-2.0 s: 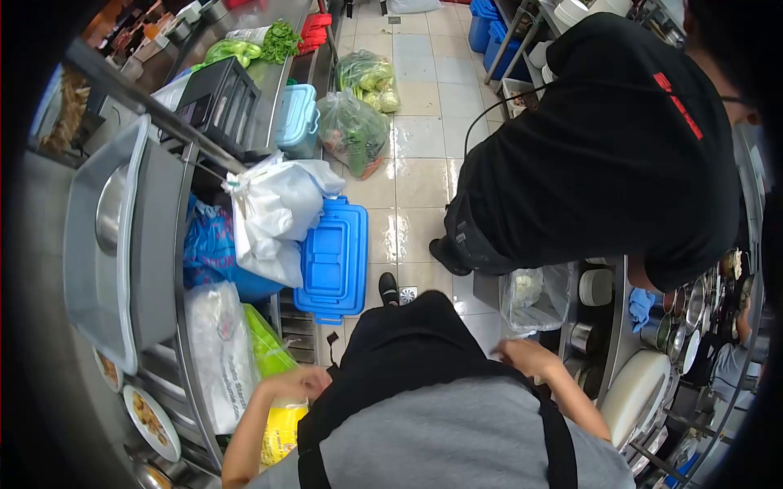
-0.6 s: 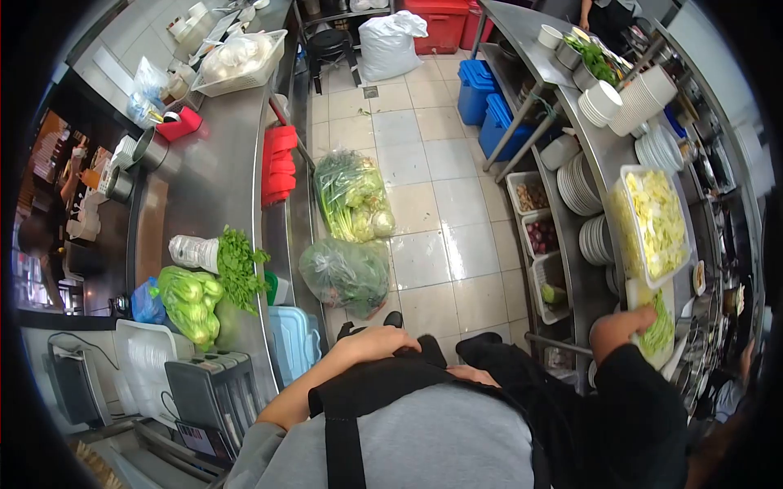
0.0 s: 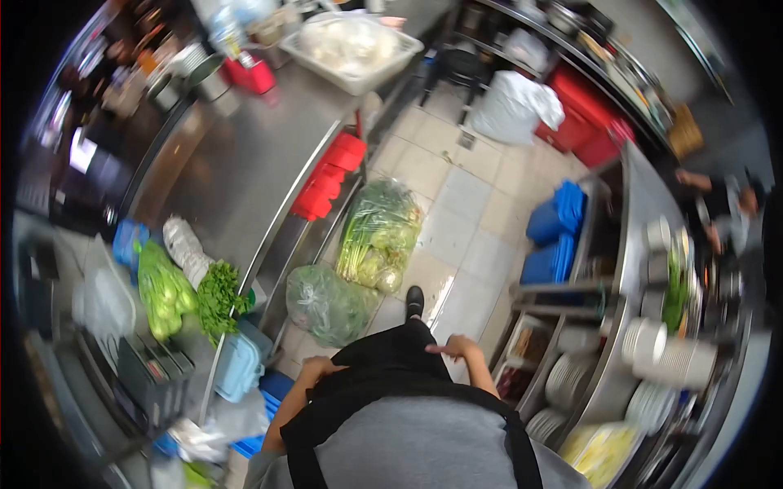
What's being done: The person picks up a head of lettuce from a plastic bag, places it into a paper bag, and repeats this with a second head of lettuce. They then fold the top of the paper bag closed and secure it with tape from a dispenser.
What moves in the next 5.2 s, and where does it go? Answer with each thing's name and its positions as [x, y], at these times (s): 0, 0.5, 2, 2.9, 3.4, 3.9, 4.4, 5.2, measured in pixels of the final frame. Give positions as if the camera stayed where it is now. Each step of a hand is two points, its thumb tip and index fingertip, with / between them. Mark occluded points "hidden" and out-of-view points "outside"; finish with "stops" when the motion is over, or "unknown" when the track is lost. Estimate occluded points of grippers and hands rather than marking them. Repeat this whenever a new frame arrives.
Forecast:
knotted plastic bag of leafy greens: [330, 304] [330, 304] [323, 334] [298, 357] stops
clear plastic bag of leeks and lettuce: [379, 235] [379, 235] [379, 235] [372, 246] [366, 252] [362, 266] [359, 274] [357, 274]
whole pale cabbage: [388, 279] [388, 279] [388, 279] [388, 279] [388, 279] [388, 279] [388, 279] [346, 308]
left hand: [342, 367]/[329, 368] [426, 396]/[425, 397] [310, 351]/[303, 352] [336, 373]/[321, 376] [361, 379]/[358, 381] [364, 375]/[363, 377] [354, 308]/[351, 303] [354, 317]/[351, 318]
right hand: [430, 352]/[450, 357] [465, 315]/[465, 314] [349, 329]/[350, 303] [368, 283]/[365, 278] [372, 277]/[375, 276] [335, 301]/[334, 303] [340, 286]/[335, 289] [355, 312]/[335, 302]

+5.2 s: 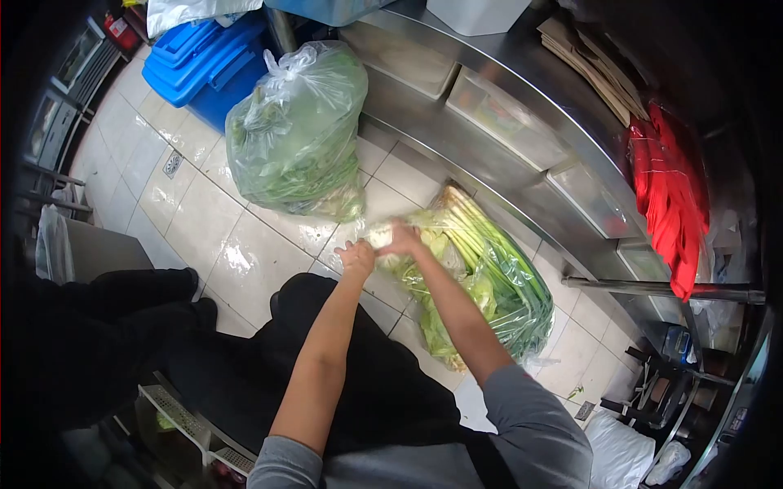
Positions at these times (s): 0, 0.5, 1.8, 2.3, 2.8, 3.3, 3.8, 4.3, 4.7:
clear plastic bag of leeks and lettuce: [471, 275] [477, 282] hidden [388, 292] stops
whole pale cabbage: [383, 238] [401, 274] hidden hidden [362, 263] [171, 465] [176, 454] [182, 458] [187, 462]
left hand: [368, 254]/[364, 247] [392, 257]/[383, 259] unknown
right hand: [377, 258]/[397, 220] [387, 292]/[426, 265] unknown

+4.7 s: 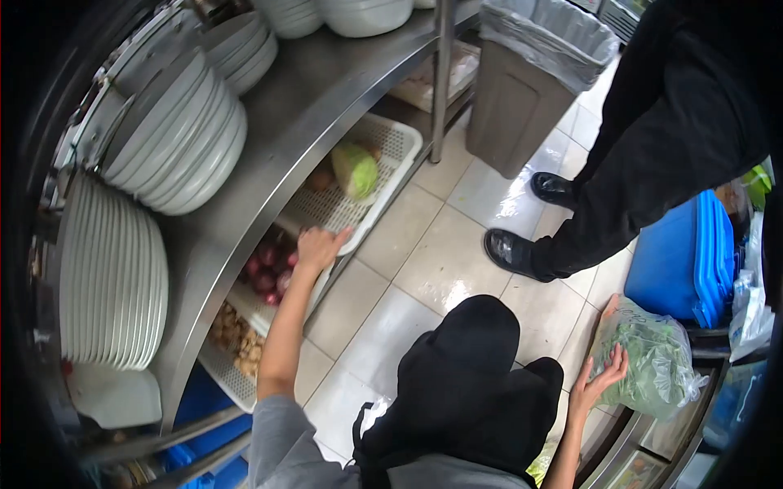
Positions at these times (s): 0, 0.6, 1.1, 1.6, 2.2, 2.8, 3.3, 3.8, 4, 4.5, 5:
white perforated plastic basket: [358, 183] [353, 206] [360, 205] [360, 205] [360, 205] [360, 205] [360, 205] [360, 205] [360, 205] hidden hidden
cut green cabbage piece: [355, 170] [355, 170] [356, 188] [338, 164] [326, 167] [315, 171] [315, 171] hidden hidden hidden hidden
brown potato: [321, 178] [321, 178] [321, 178] [321, 178] [331, 187] [337, 193] hidden hidden hidden hidden hidden
left hand: [351, 236]/[329, 245] [357, 271]/[333, 278] [373, 218]/[381, 170] [338, 185]/[324, 165] [336, 183]/[329, 164] [334, 212]/[334, 199] [364, 167]/[356, 139] [408, 163]/[405, 155] [561, 199]/[549, 191] [688, 436]/[686, 434] outside
right hand: [594, 361]/[620, 347] [596, 375]/[621, 362] [591, 383]/[617, 370] [591, 390]/[618, 377] [590, 392]/[617, 379] [582, 389]/[607, 376] [580, 394]/[606, 383] [582, 402]/[591, 396] [618, 392]/[664, 382] [643, 484]/[644, 483] unknown

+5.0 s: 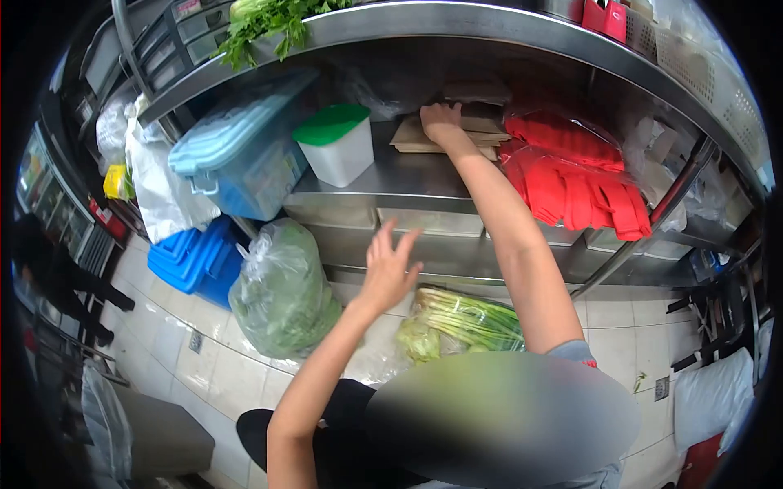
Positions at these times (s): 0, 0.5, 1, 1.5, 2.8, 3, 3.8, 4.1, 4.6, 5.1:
brown paper bag: [462, 121] [417, 252] [462, 319] [374, 325] [403, 298] [403, 293] [407, 300] [412, 307] [407, 315] [345, 288]
left hand: [413, 265]/[416, 229] [402, 245]/[409, 233] [391, 295]/[402, 293] [427, 295]/[407, 312] [380, 314]/[394, 275] [395, 325]/[402, 289] [391, 360]/[408, 340] [387, 354]/[407, 327] [370, 331]/[376, 323] [308, 298]/[310, 262]
right hand: [427, 117]/[428, 115] [453, 253]/[452, 249] [543, 270]/[550, 255] [411, 318]/[412, 291] [431, 288]/[427, 273] [395, 313]/[388, 294] [399, 309]/[399, 289] [402, 317]/[402, 298] [380, 307]/[380, 288] [475, 297]/[465, 295]

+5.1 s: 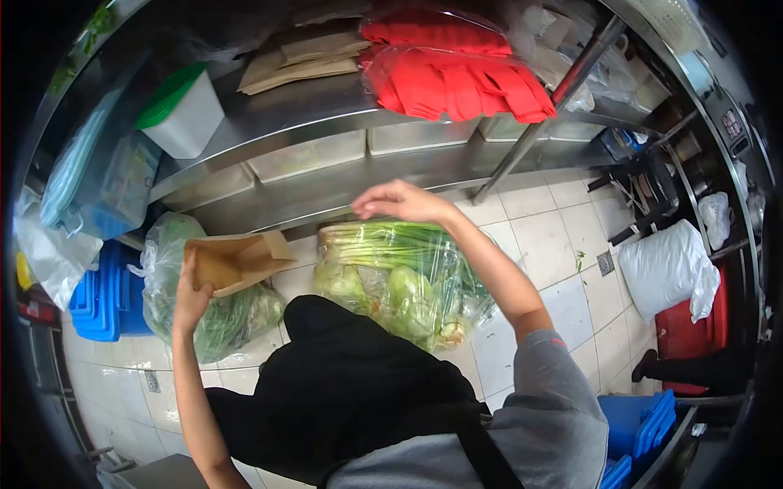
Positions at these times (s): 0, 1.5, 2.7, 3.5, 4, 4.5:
brown paper bag: [237, 262] [249, 263] [276, 272] [256, 259] [221, 267] [222, 266]
head of lettuce: [411, 297] [385, 285] [320, 281] hidden hidden hidden
left hand: [206, 289]/[194, 250] [237, 289]/[200, 249] [313, 312]/[296, 257] [232, 285]/[204, 236] [198, 293]/[170, 257] [195, 295]/[169, 261]
right hand: [367, 221]/[357, 222] [387, 299]/[389, 268] [312, 272]/[325, 237] [276, 242]/[263, 249] [349, 288]/[343, 270] [341, 290]/[337, 269]

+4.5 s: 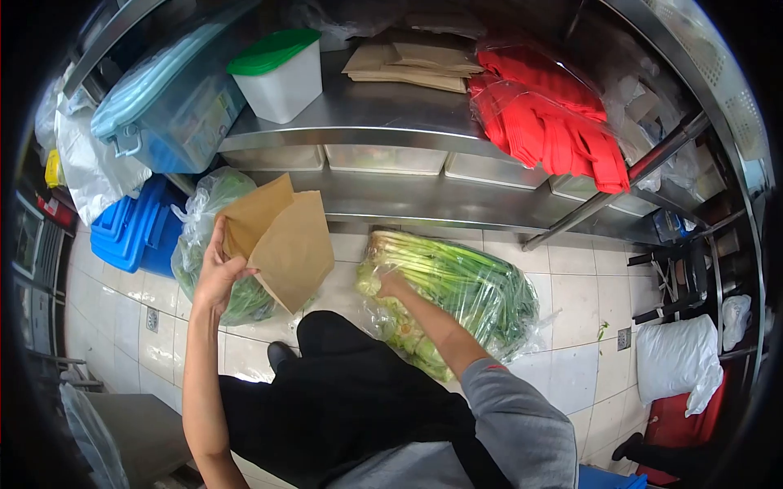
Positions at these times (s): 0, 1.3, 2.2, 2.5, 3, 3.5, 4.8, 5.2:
brown paper bag: [281, 242] [304, 280] [351, 279] [369, 279] [368, 275] [358, 273] [332, 285] [348, 278]
head of lettuce: hidden [292, 276] [331, 291] [339, 290] [348, 289] [355, 289] hidden hidden
left hand: [245, 262]/[225, 218] [281, 311]/[268, 230] [322, 303]/[315, 233] [338, 312]/[340, 239] [327, 313]/[335, 246] [311, 293]/[322, 257] [308, 284]/[309, 234] [313, 287]/[319, 233]
right hand: [379, 296]/[379, 274] [382, 305]/[384, 280] [368, 269]/[360, 261] [339, 292]/[333, 285] [344, 301]/[323, 295] [336, 295]/[329, 285] [316, 268]/[304, 277] [320, 284]/[320, 277]

